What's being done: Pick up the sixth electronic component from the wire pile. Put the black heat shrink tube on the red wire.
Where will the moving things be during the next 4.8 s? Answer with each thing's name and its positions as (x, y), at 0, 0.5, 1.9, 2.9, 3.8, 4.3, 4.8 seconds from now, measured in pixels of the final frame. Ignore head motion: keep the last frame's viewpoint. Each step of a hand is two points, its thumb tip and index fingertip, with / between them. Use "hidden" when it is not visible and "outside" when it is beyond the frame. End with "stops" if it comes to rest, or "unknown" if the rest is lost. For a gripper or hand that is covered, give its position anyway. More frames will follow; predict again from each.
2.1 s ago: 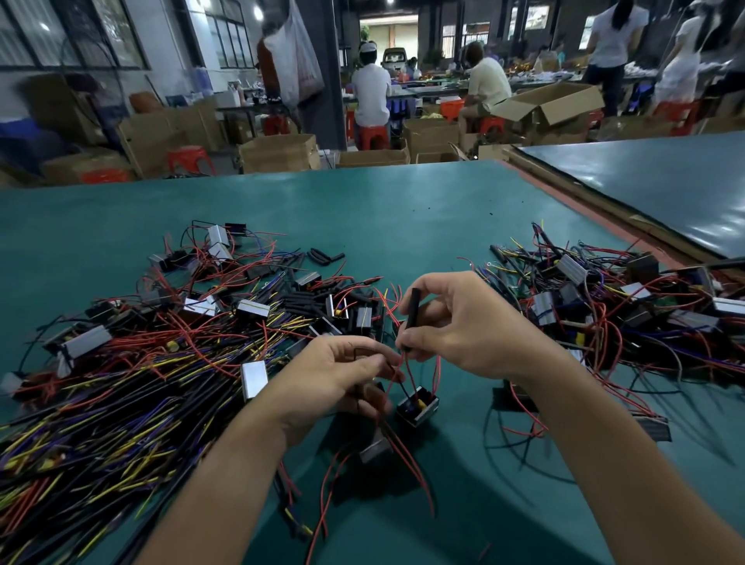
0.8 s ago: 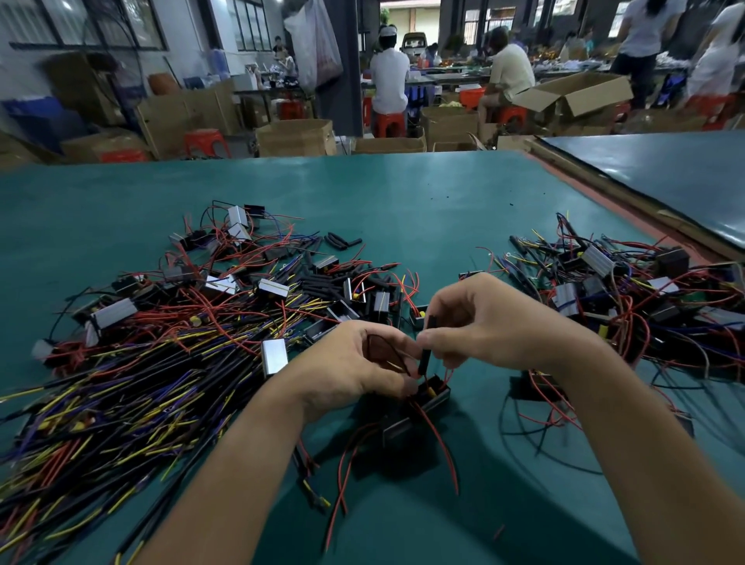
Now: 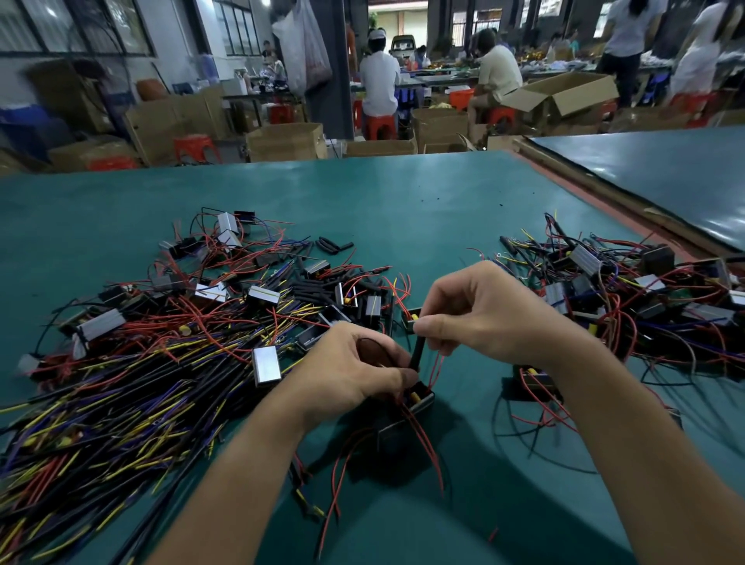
black electronic components with red and black wires: (405, 416) (400, 418) (395, 410) (396, 402) (397, 407) stops
black heat shrink tube: (417, 353) (428, 361) (434, 384) (434, 379) (436, 382) stops
black heat shrink tube: hidden hidden (411, 289) (407, 284) (403, 299) (402, 316) (395, 336)
left hand: (419, 381)/(411, 375) (424, 391)/(417, 383) (383, 335)/(407, 341) (393, 326)/(402, 328) (407, 361)/(398, 329) (403, 371)/(395, 340) (405, 365)/(398, 354)
right hand: (412, 323)/(426, 331) (441, 247)/(436, 279) (411, 285)/(398, 294) (399, 281)/(398, 295) (393, 295)/(395, 309) (392, 314)/(402, 294) (392, 318)/(395, 318)

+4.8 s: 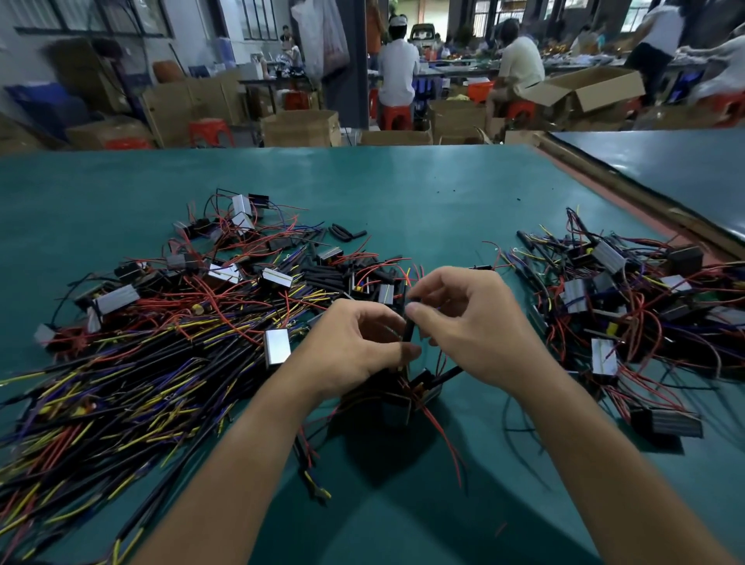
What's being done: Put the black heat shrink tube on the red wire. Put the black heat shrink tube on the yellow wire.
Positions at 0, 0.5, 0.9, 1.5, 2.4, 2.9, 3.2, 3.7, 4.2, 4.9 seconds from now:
black heat shrink tube: (447, 376) (449, 375) (439, 371) (433, 340) (443, 352) (438, 347) (436, 344) (431, 340) (431, 367) (446, 355)
black heat shrink tube: (410, 323) (406, 330) (410, 335) (392, 338) (407, 344) (408, 344) (408, 344) (409, 343) (406, 349) (401, 359)
black cable with yellow and purple wires: hidden hidden hidden hidden hidden hidden (194, 340) (506, 278) (470, 289) (467, 273)
left hand: (419, 353)/(411, 342) (418, 359)/(412, 349) (427, 371)/(414, 360) (429, 361)/(430, 353) (428, 386)/(425, 387) unknown
right hand: (407, 305)/(410, 305) (404, 301)/(407, 317) (407, 296)/(411, 314) (479, 261)/(468, 262) (443, 254)/(432, 250) (228, 367)/(205, 358) (205, 328)/(188, 325) (510, 223)/(515, 215) (485, 243)/(482, 238) (459, 266)/(449, 253)

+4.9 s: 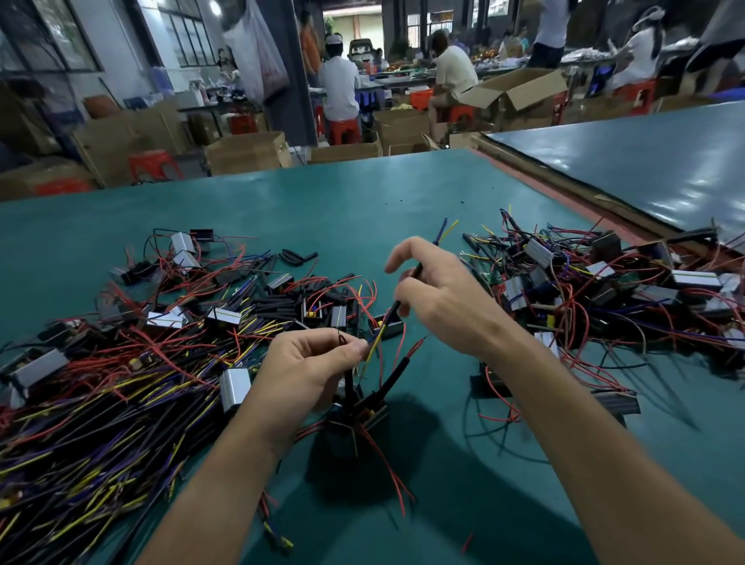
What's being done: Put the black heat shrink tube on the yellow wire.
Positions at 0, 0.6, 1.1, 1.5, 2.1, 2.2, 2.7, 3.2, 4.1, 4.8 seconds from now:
black heat shrink tube: (393, 376) (392, 379) (393, 377) (392, 380) (392, 380) (391, 379) (392, 379) (394, 383) (397, 365) (358, 387)
black heat shrink tube: (349, 388) (348, 387) (350, 387) (355, 392) (351, 395) (349, 393) (349, 391) (352, 397) (353, 373) (344, 386)
black cable with yellow and purple wires: (404, 291) (445, 239) (417, 262) (410, 267) (405, 268) (399, 271) (404, 270) (403, 274) (441, 247) (431, 255)
left hand: (364, 342)/(366, 360) (366, 341)/(363, 354) (362, 341)/(358, 355) (376, 349)/(375, 356) (374, 349)/(372, 353) (369, 343)/(366, 350) (366, 343)/(368, 356) (370, 356)/(370, 373) (398, 375)/(400, 370) (369, 349)/(375, 333)
right hand: (396, 286)/(384, 273) (418, 232)/(404, 281) (398, 255)/(405, 303) (384, 266)/(389, 312) (370, 276)/(387, 307) (365, 277)/(382, 309) (374, 274)/(391, 308) (377, 275)/(408, 312) (398, 263)/(402, 277) (383, 278)/(399, 282)

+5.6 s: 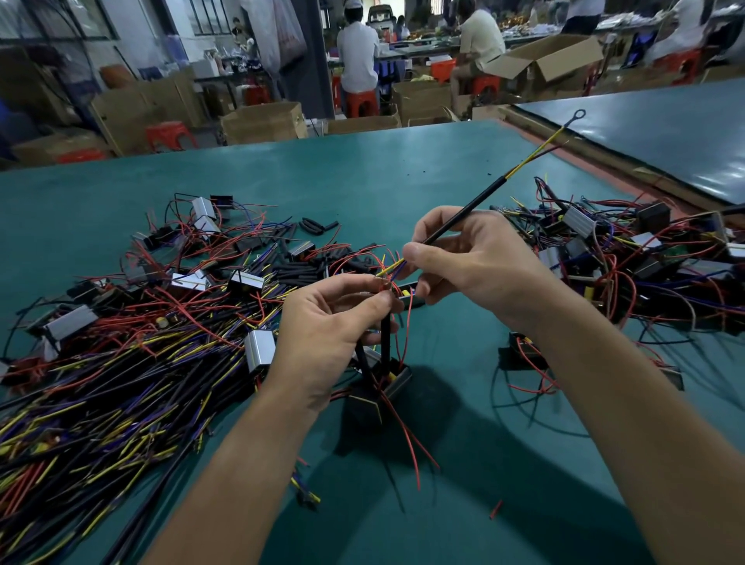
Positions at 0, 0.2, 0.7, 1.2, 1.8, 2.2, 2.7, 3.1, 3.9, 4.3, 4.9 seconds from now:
black heat shrink tube: (385, 340) (386, 340) (387, 336) (408, 339) (417, 339) (423, 346) stops
black heat shrink tube: (363, 363) (364, 363) (357, 350) (371, 357) (373, 350) (383, 348) stops
black cable with yellow and purple wires: (458, 217) (458, 218) (456, 219) (470, 204) (444, 209) (439, 212) (438, 219) stops
left hand: (389, 296)/(390, 287) (392, 295)/(400, 288) (378, 284)/(395, 285) (400, 326)/(394, 297) (384, 326)/(382, 306) (388, 317)/(388, 313) (379, 304)/(385, 308) (385, 307)/(388, 310) (382, 301)/(389, 310) (382, 302)/(390, 312) (382, 308)/(389, 306)
right hand: (403, 247)/(419, 248) (402, 247)/(411, 254) (400, 252)/(399, 257) (413, 231)/(417, 244) (388, 279)/(405, 271) (385, 275)/(402, 271) (391, 285)/(394, 293) (388, 285)/(398, 303) (381, 292)/(397, 312) (391, 285)/(401, 304) (394, 291)/(391, 299)

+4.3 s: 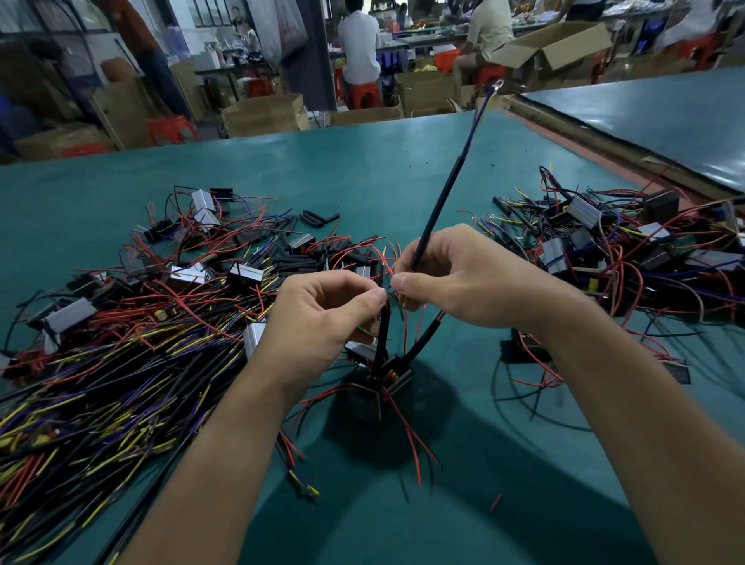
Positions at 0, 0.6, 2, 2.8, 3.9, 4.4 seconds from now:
black heat shrink tube: (424, 339) (424, 341) (432, 345) (430, 351) (425, 354) (427, 359)
black heat shrink tube: (383, 333) (384, 335) (389, 335) (379, 341) (378, 346) (376, 350)
left hand: (382, 294)/(389, 305) (382, 300)/(389, 299) (387, 295)/(395, 304) (383, 304)/(393, 306) (395, 306)/(398, 313) (397, 302)/(391, 317)
right hand: (391, 277)/(401, 297) (394, 283)/(391, 291) (397, 286)/(394, 290) (398, 291)/(388, 293) (400, 296)/(408, 308) (399, 286)/(405, 308)

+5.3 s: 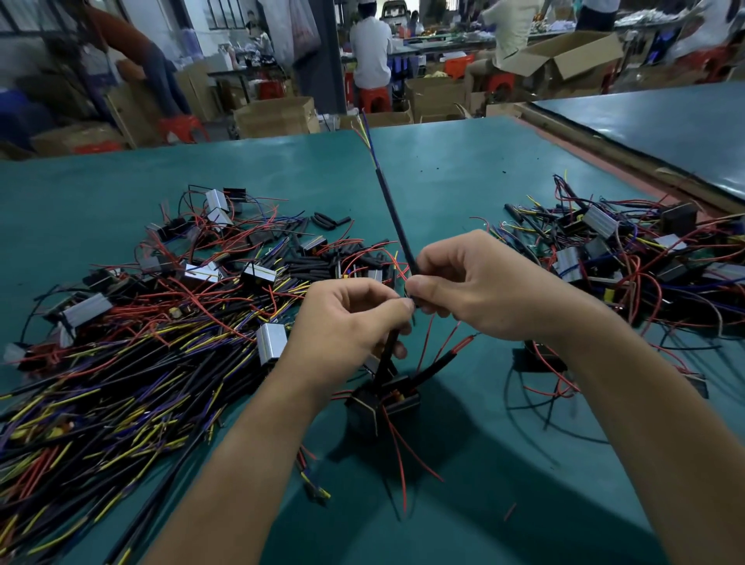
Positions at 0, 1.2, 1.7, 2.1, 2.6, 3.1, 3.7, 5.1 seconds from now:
black cable with yellow and purple wires: (396, 224) (424, 222) (433, 239) (439, 245) (424, 224) (434, 237) (433, 236) (422, 238)
left hand: (412, 304)/(411, 320) (407, 307)/(415, 319) (406, 301)/(411, 303) (407, 305)/(415, 304) (404, 301)/(410, 303) (410, 311)/(416, 308) (409, 311)/(419, 312) (404, 314)/(403, 294)
right hand: (402, 279)/(432, 302) (408, 298)/(421, 312) (415, 295)/(422, 309) (413, 299)/(429, 315) (414, 297)/(412, 303) (410, 300)/(420, 306) (409, 285)/(416, 302) (409, 290)/(413, 306)

